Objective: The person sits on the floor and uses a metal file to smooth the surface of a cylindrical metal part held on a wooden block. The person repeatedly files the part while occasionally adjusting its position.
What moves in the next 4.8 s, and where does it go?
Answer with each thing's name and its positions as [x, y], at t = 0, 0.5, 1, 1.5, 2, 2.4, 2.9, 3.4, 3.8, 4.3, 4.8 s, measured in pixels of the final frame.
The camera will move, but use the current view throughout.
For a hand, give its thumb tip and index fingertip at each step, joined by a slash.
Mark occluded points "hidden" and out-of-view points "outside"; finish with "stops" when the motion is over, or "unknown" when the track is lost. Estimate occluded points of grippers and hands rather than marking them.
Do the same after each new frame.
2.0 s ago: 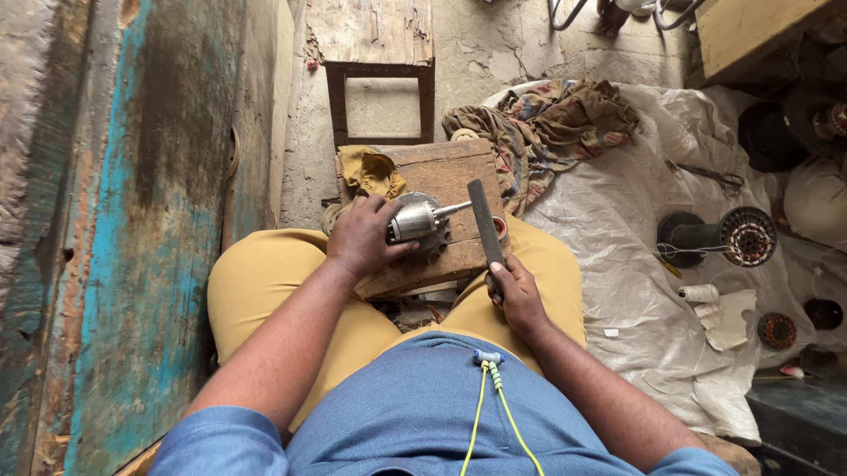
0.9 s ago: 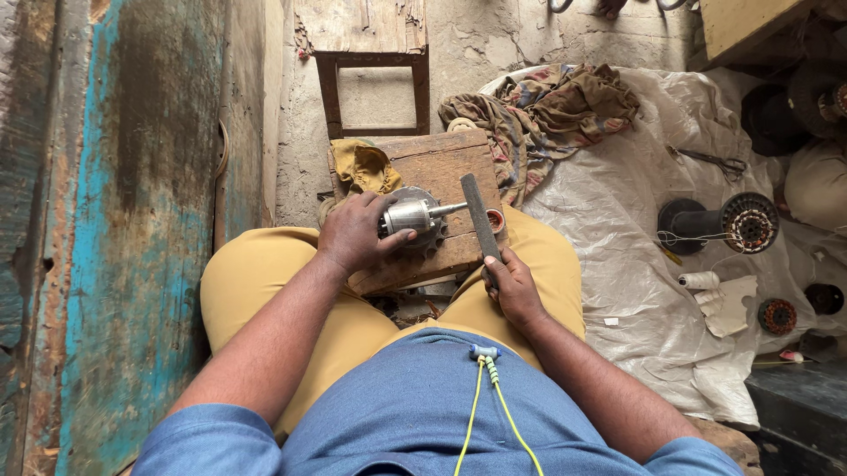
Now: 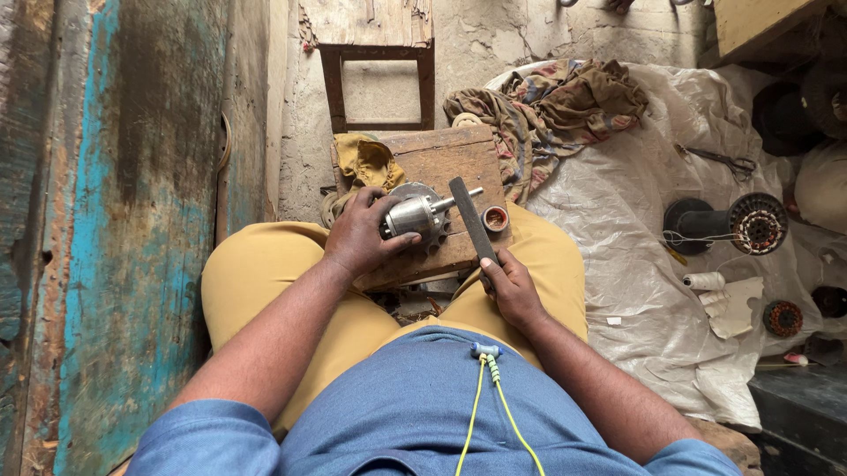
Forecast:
left hand: [417, 242]/[398, 200] [416, 238]/[395, 197] [417, 240]/[395, 198] [416, 239]/[394, 199] [416, 237]/[392, 199] [420, 238]/[394, 200] [420, 234]/[397, 195] [416, 221]/[397, 184] [417, 243]/[404, 195] stops

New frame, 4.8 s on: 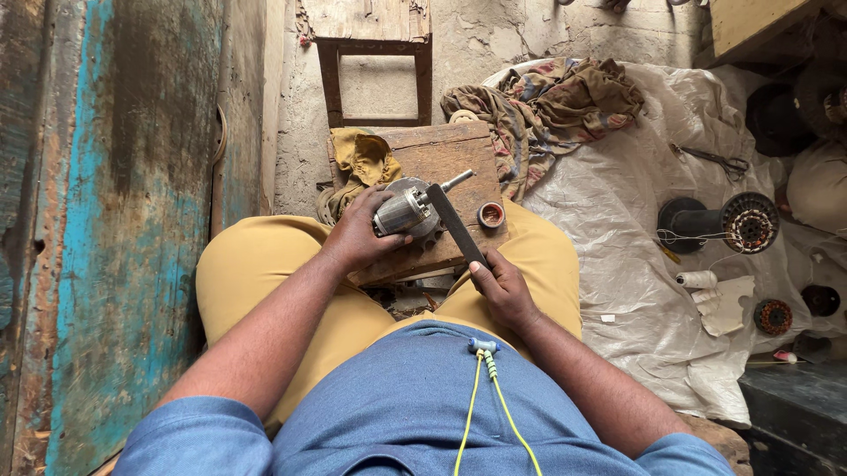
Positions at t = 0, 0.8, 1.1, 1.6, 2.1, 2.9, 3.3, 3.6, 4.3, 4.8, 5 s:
flat metal file: [459, 231] [461, 229] [462, 228] [463, 227] [454, 229] [425, 179] [439, 208] [444, 163] [450, 216] [456, 186] [475, 234]
cylindrical metal rotor with shaft: [398, 213] [412, 211] [410, 208] stops
left hand: [408, 243]/[390, 193] [413, 241]/[397, 192] [414, 239]/[388, 188] [422, 234]/[394, 185] [425, 226]/[399, 187] [420, 227]/[400, 188] [422, 226]/[399, 189] [419, 229]/[396, 185] [424, 224]/[399, 186] [420, 230]/[399, 185] [423, 223]/[395, 186]
right hand: [473, 265]/[470, 268] [474, 261]/[471, 266] [475, 261]/[477, 270] [478, 260]/[472, 248] [472, 264]/[468, 230] [439, 212]/[433, 180] [452, 234]/[446, 200] [454, 189]/[450, 160] [467, 249]/[459, 217] [472, 216]/[469, 184] [492, 265]/[486, 234]

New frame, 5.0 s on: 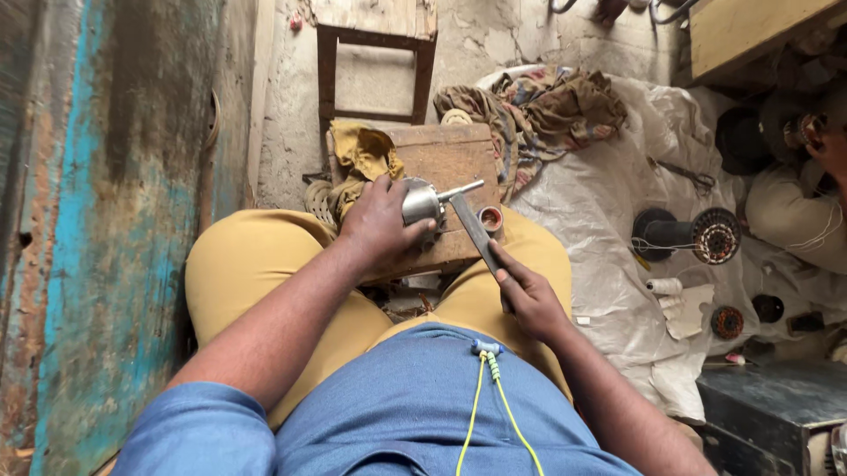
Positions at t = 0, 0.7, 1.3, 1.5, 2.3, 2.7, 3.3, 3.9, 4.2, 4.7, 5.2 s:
flat metal file: [482, 243] [465, 239] [467, 183] [468, 240] [470, 241] [453, 217] [470, 245] [439, 193] [464, 173] [478, 239] [457, 217]
right hand: [498, 276]/[492, 244] [478, 276]/[474, 242] [474, 220]/[476, 186] [481, 274]/[479, 241] [486, 273]/[479, 242] [461, 248]/[460, 213] [486, 280]/[481, 249] [447, 220]/[445, 187] [471, 205]/[471, 176] [490, 273]/[486, 242] [465, 255]/[466, 218]

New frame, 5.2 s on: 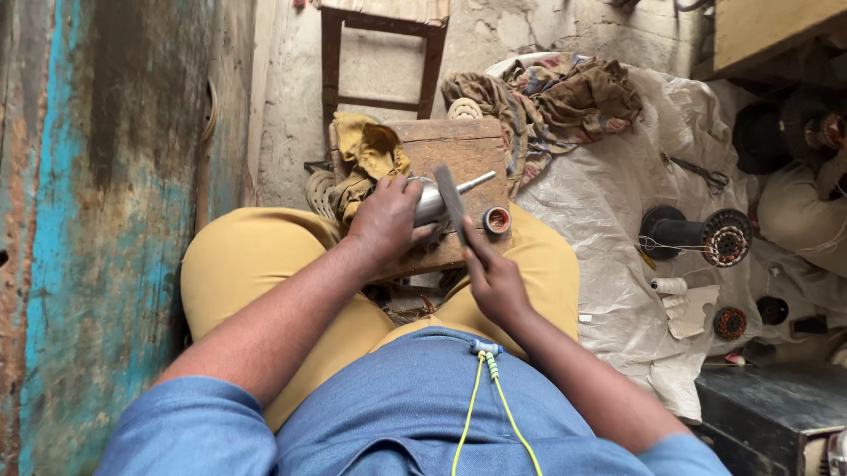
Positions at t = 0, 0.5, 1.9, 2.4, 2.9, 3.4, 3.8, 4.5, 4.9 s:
flat metal file: [459, 217] [479, 219] [439, 179] [472, 237] [473, 190] [471, 242] [459, 170] [434, 177] [486, 222]
right hand: [467, 256]/[469, 218] [492, 252]/[489, 218] [447, 205]/[447, 172] [480, 271]/[478, 237] [482, 226]/[483, 194] [481, 280]/[480, 244] [460, 200]/[460, 168] [440, 200]/[436, 170] [499, 255]/[498, 220]

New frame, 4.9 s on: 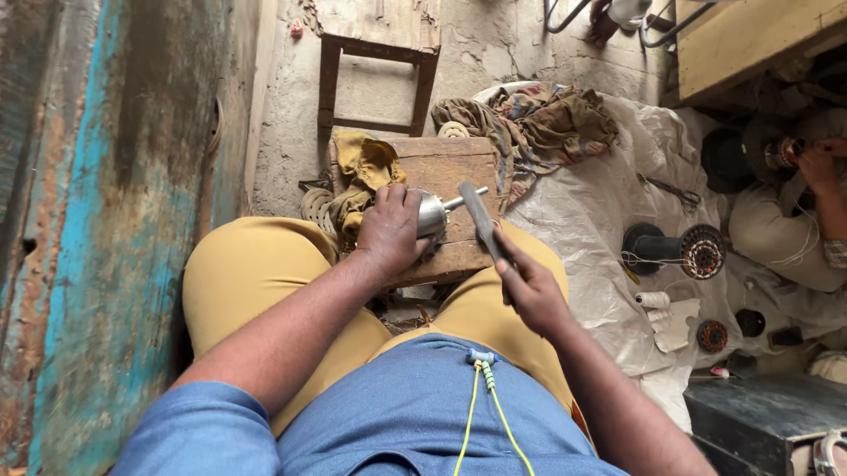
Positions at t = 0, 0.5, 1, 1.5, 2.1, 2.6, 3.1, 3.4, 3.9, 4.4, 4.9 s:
flat metal file: [486, 234] [470, 248] [471, 188] [460, 221] [480, 245] [460, 171] [483, 248] [471, 245] [452, 180] [448, 200] [474, 231]
right hand: [499, 266]/[497, 233] [483, 286]/[481, 249] [480, 223]/[479, 190] [470, 254]/[467, 218] [494, 280]/[490, 246] [464, 196]/[462, 166] [497, 284]/[492, 251] [482, 281]/[479, 244] [459, 209]/[456, 176] [452, 226]/[449, 190] [485, 262]/[481, 229]

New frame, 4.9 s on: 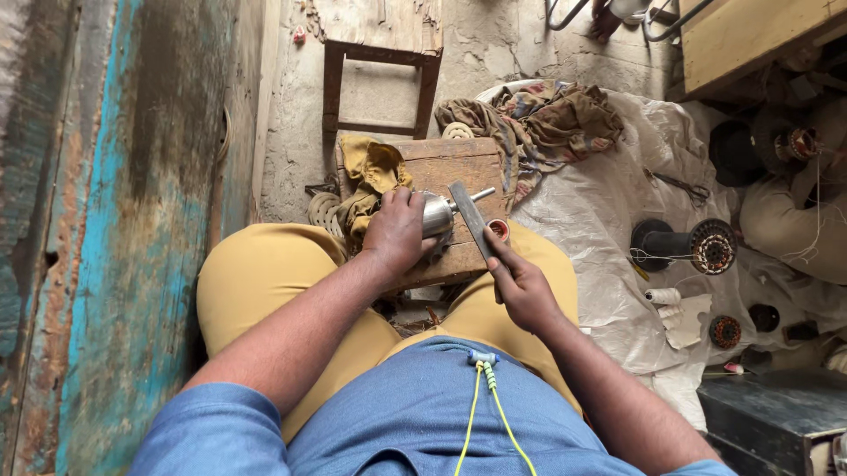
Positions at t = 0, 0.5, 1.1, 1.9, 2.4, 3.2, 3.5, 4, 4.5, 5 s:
flat metal file: [478, 233] [455, 200] [443, 187] [469, 229] [479, 235] [447, 184] [470, 233] [457, 213] [504, 249] [486, 255]
right hand: [489, 263]/[485, 230] [465, 232]/[465, 199] [451, 218]/[450, 182] [480, 264]/[477, 229] [492, 272]/[490, 238] [457, 219]/[455, 185] [482, 270]/[478, 234] [468, 250]/[466, 215] [509, 294]/[513, 261] [494, 291]/[497, 256]

